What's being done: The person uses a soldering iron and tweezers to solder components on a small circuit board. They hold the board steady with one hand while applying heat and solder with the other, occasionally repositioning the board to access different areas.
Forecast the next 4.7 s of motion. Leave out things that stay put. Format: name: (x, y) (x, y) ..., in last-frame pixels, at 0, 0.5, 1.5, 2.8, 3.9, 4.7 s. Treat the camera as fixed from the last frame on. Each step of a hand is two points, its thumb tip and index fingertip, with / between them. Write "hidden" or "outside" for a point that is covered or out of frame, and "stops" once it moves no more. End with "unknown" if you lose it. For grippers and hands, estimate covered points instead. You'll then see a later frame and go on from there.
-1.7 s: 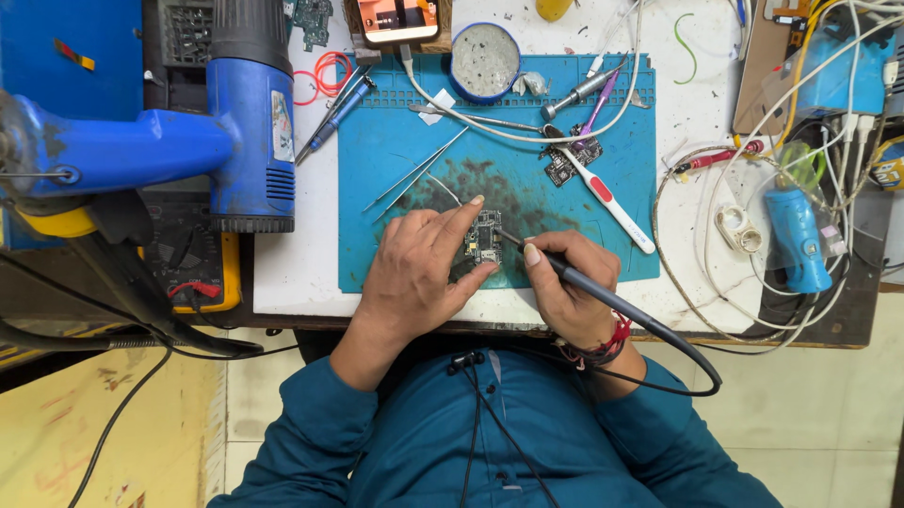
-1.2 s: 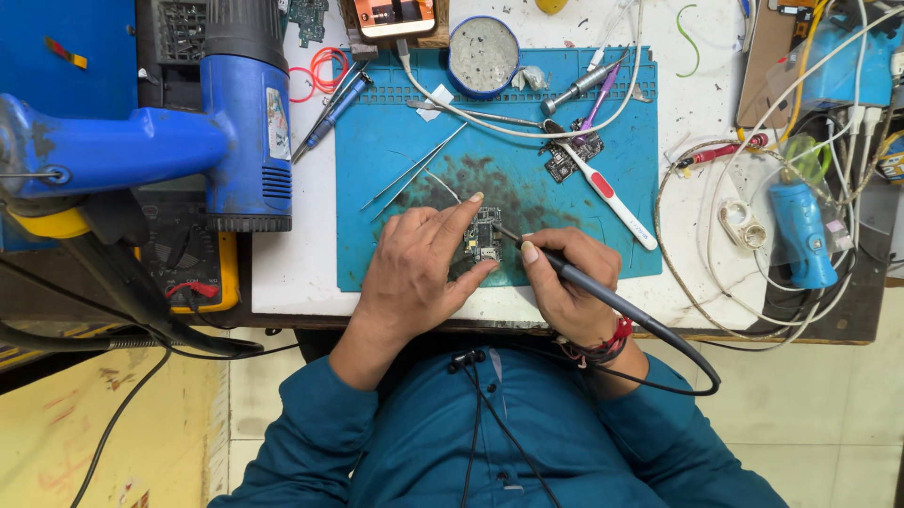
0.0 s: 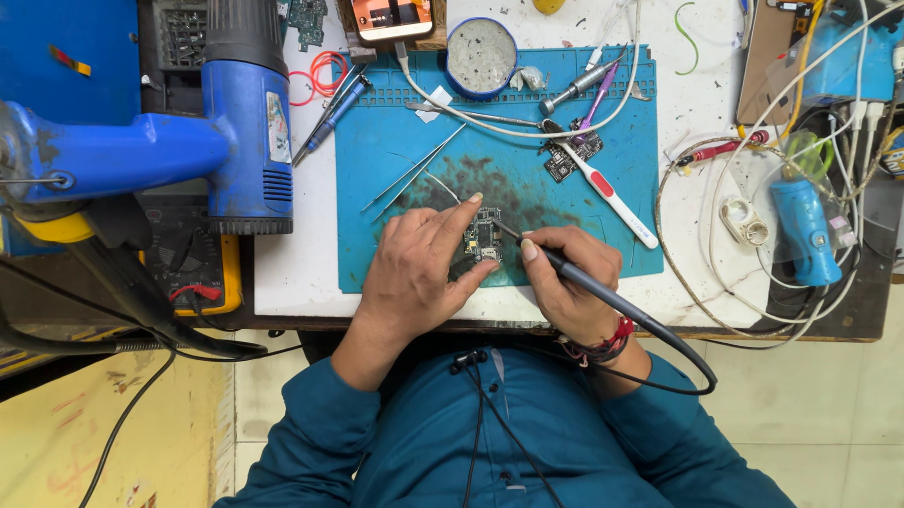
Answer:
grey soldering iron: (590, 285) (595, 287) (573, 302) stops
right hand: (529, 243)/(531, 237) (535, 241)/(542, 232) (511, 251)/(523, 244) stops

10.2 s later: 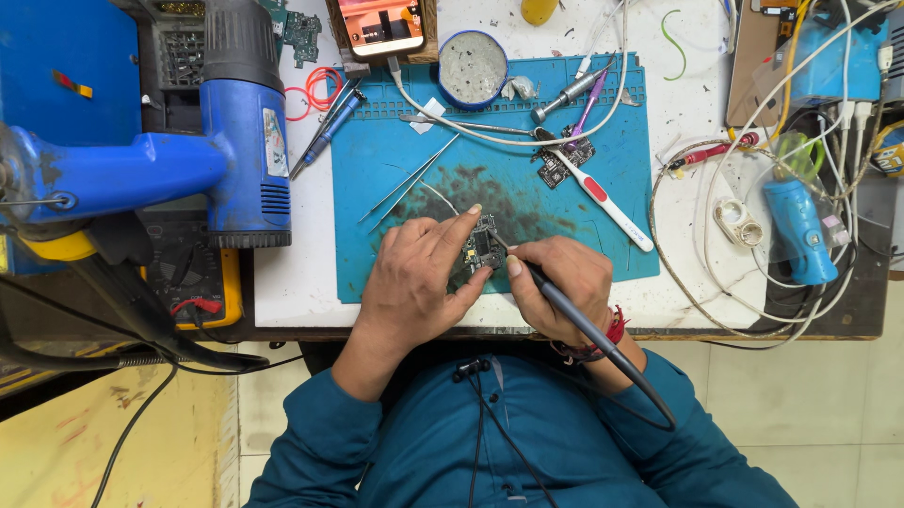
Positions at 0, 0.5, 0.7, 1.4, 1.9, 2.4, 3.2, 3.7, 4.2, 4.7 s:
grey soldering iron: (565, 306) (566, 308) (567, 309) (567, 308) (568, 308) (565, 307) (564, 306) (566, 307) (572, 281) (574, 307)
left hand: (486, 273)/(475, 205) (486, 272)/(476, 205) (486, 273)/(476, 205) (486, 272)/(475, 205) (487, 273)/(474, 206) (486, 273)/(475, 206) (486, 273)/(475, 207) (487, 273)/(474, 205) (480, 275)/(471, 204) (476, 267)/(474, 227)
right hand: (513, 260)/(517, 255) (513, 259)/(518, 257) (515, 260)/(518, 257) (513, 259)/(518, 257) (513, 259)/(517, 256) (512, 259)/(517, 255) (513, 257)/(517, 255) (514, 258)/(516, 254) (529, 240)/(553, 224) (520, 265)/(521, 258)

